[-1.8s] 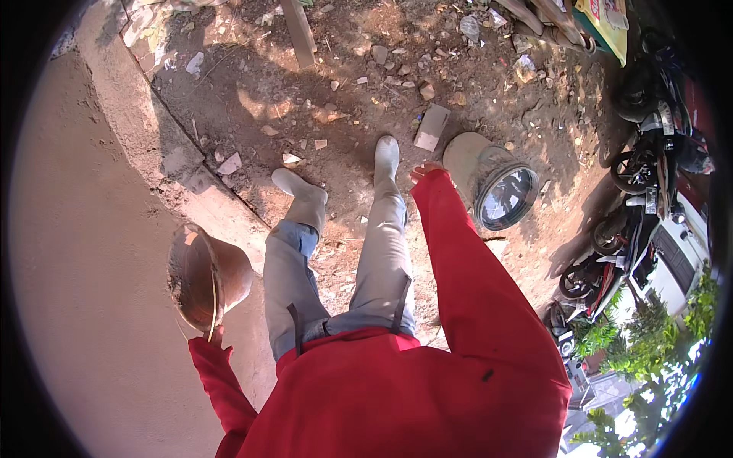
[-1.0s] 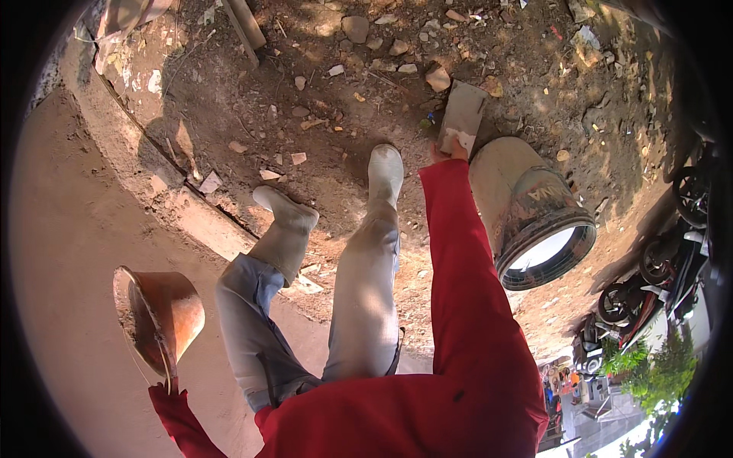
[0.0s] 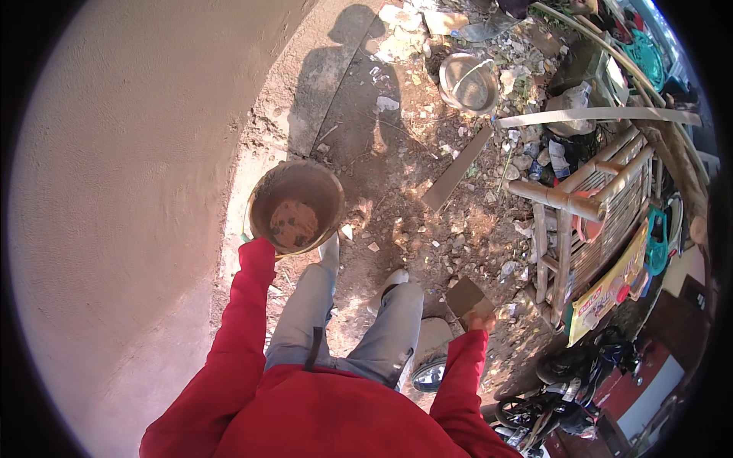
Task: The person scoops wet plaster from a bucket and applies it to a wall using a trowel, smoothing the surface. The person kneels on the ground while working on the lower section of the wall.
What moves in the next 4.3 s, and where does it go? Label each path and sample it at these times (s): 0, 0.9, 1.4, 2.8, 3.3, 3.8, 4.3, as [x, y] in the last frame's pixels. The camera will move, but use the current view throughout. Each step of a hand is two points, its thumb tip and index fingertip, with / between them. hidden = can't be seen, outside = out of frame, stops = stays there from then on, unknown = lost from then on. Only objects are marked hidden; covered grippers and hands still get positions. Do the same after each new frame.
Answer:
brown bucket with wire handle: [295, 207] [403, 84] [408, 74] stops
flat rectangular plastering trowel: [470, 301] [486, 164] [490, 155] [335, 115] [347, 103] [343, 122] [331, 122]
left hand: [272, 272]/[265, 258] [387, 122]/[387, 115] [421, 109]/[410, 117] [118, 225]/[110, 258] [317, 187]/[290, 191] [316, 174]/[293, 179] [303, 179]/[281, 188]
right hand: [474, 313]/[486, 309] [499, 163]/[500, 157] [508, 152]/[512, 149] [346, 114]/[345, 109] [353, 102]/[358, 96] [348, 120]/[354, 117] [335, 121]/[345, 121]

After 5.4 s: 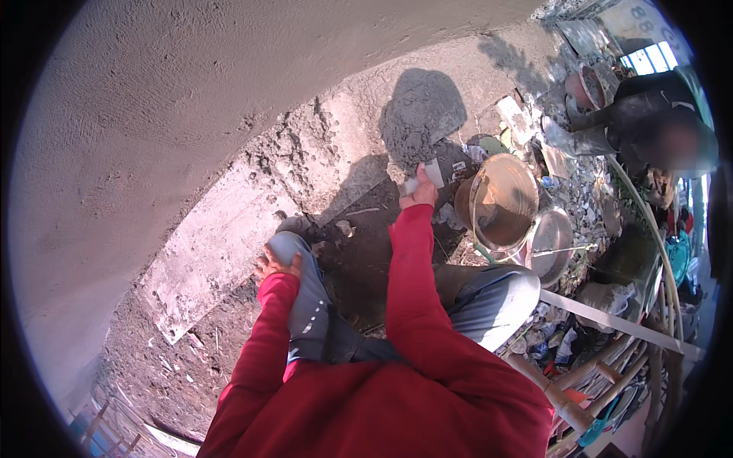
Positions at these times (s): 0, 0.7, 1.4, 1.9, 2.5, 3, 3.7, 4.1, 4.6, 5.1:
flat rectangular plastering trowel: [413, 161] [490, 166] [337, 143] [333, 142] [455, 180] [439, 168] [341, 214] [322, 194] [305, 165] [305, 155]
right hand: [423, 163]/[422, 161] [489, 180]/[493, 184] [342, 145]/[354, 159] [337, 140]/[334, 146] [463, 194]/[464, 188] [446, 186]/[454, 187] [357, 224]/[365, 224] [335, 201]/[346, 204] [307, 158]/[315, 169] [313, 153]/[323, 159]

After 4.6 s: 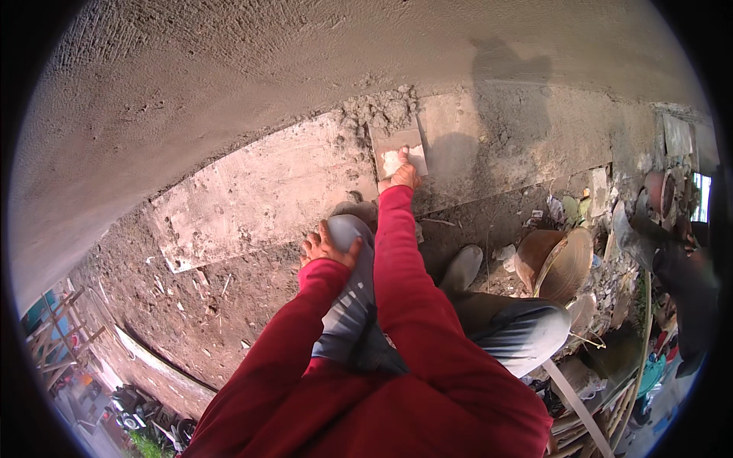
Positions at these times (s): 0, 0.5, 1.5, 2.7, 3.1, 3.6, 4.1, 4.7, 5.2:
flat rectangular plastering trowel: [397, 147] [403, 136] [568, 292] [377, 239] [358, 187] [356, 146] [361, 148] [554, 268] [643, 276]
left hand: [357, 242]/[318, 222] [356, 240]/[317, 221] [358, 238]/[319, 215] [304, 247]/[284, 237] [297, 269]/[279, 259] [288, 278]/[270, 270] [303, 269]/[284, 260] [363, 249]/[341, 234] [360, 240]/[336, 228]
right hand: [406, 142]/[405, 154] [415, 140]/[419, 149] [567, 302]/[565, 294] [389, 250]/[392, 254] [369, 194]/[368, 210] [359, 141]/[364, 158] [372, 152]/[372, 156] [555, 285]/[549, 283] [646, 282]/[640, 292]

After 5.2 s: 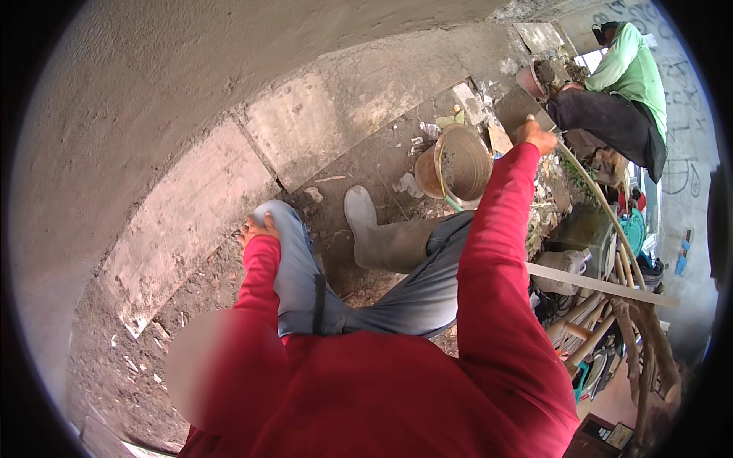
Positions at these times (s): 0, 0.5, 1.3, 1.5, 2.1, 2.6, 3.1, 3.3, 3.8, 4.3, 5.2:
flat rectangular plastering trowel: [523, 114] [370, 168] [352, 129] [341, 110] [356, 92] [471, 140] [457, 131] [387, 133] [368, 94] [374, 84] [498, 152]
left hand: [269, 214]/[248, 216] [218, 242]/[204, 251] [209, 252]/[194, 265] [211, 250]/[195, 264] [217, 247]/[200, 261] [215, 244]/[199, 258] [211, 243]/[195, 258] [199, 254]/[183, 267] [212, 248]/[195, 263] stops
right hand: [529, 116]/[533, 129] [384, 174]/[383, 176] [363, 127]/[366, 150] [350, 111]/[352, 130] [367, 97]/[363, 100] [485, 148]/[485, 147] [468, 139]/[471, 139] [400, 137]/[402, 143] [373, 95]/[377, 110] [382, 92]/[385, 93] [501, 160]/[503, 165]

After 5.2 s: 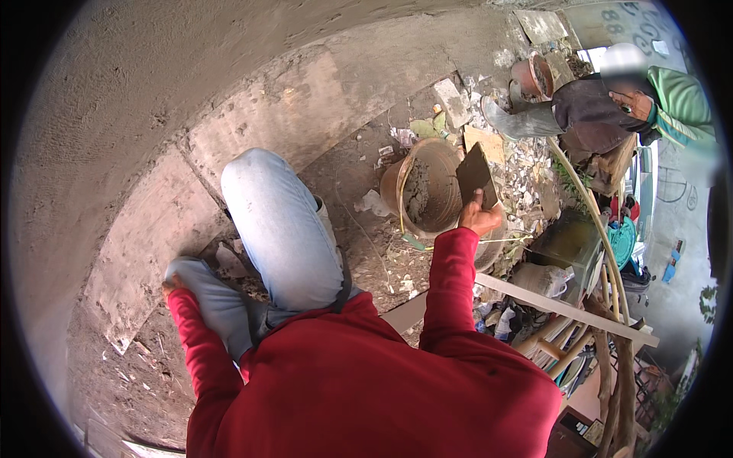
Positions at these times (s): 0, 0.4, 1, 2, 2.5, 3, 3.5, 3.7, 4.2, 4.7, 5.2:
flat rectangular plastering trowel: [476, 179] [359, 137] [359, 74] [479, 191] [391, 113] [374, 89] [377, 66] [378, 60] [454, 111] [478, 170] [384, 111]
left hand: [175, 272]/[162, 283] [171, 277]/[159, 288] [170, 282]/[156, 294] [179, 272]/[166, 280] [169, 276]/[156, 285] [169, 288]/[156, 297] [165, 284]/[151, 290] [169, 279]/[156, 287] [176, 279]/[161, 286] [177, 272]/[163, 279] [172, 279]/[159, 288]
right hand: [478, 189]/[480, 194] [369, 143]/[375, 151] [357, 75]/[363, 80] [492, 207]/[497, 202] [404, 125]/[410, 127] [376, 92]/[379, 107] [378, 68]/[385, 78] [382, 69]/[387, 71] [465, 134]/[466, 131] [482, 179]/[487, 176] [391, 116]/[393, 131]

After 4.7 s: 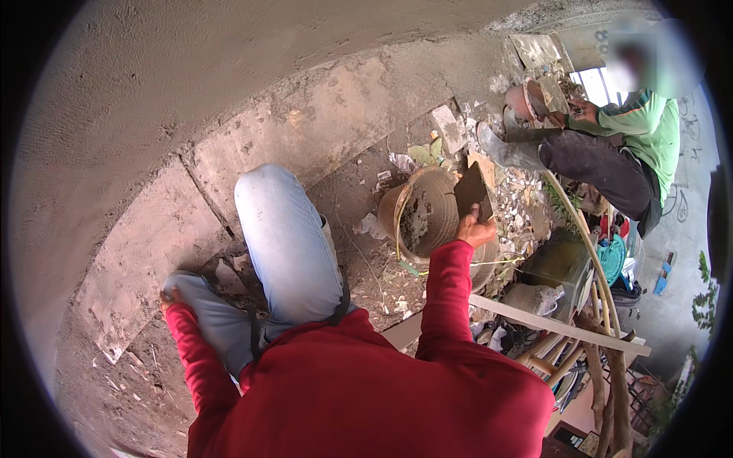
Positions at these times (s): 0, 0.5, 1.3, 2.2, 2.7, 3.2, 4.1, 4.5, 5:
flat rectangular plastering trowel: [474, 196] [383, 135] [401, 76] [490, 181] [488, 220] [412, 134] [418, 81] [422, 72] [442, 91]
left hand: [174, 286]/[159, 292] [169, 293]/[155, 301] [181, 310]/[163, 310] [174, 285]/[158, 286] [167, 282]/[157, 283] [172, 281]/[159, 283] [172, 285]/[157, 286] [177, 284]/[163, 284] [160, 306]/[154, 303]
right hand: [478, 204]/[482, 201] [390, 141]/[391, 155] [405, 80]/[399, 92] [486, 206]/[484, 205] [489, 229]/[496, 233] [418, 145]/[417, 156] [418, 81]/[421, 92] [428, 77]/[427, 81] [449, 103]/[443, 107]

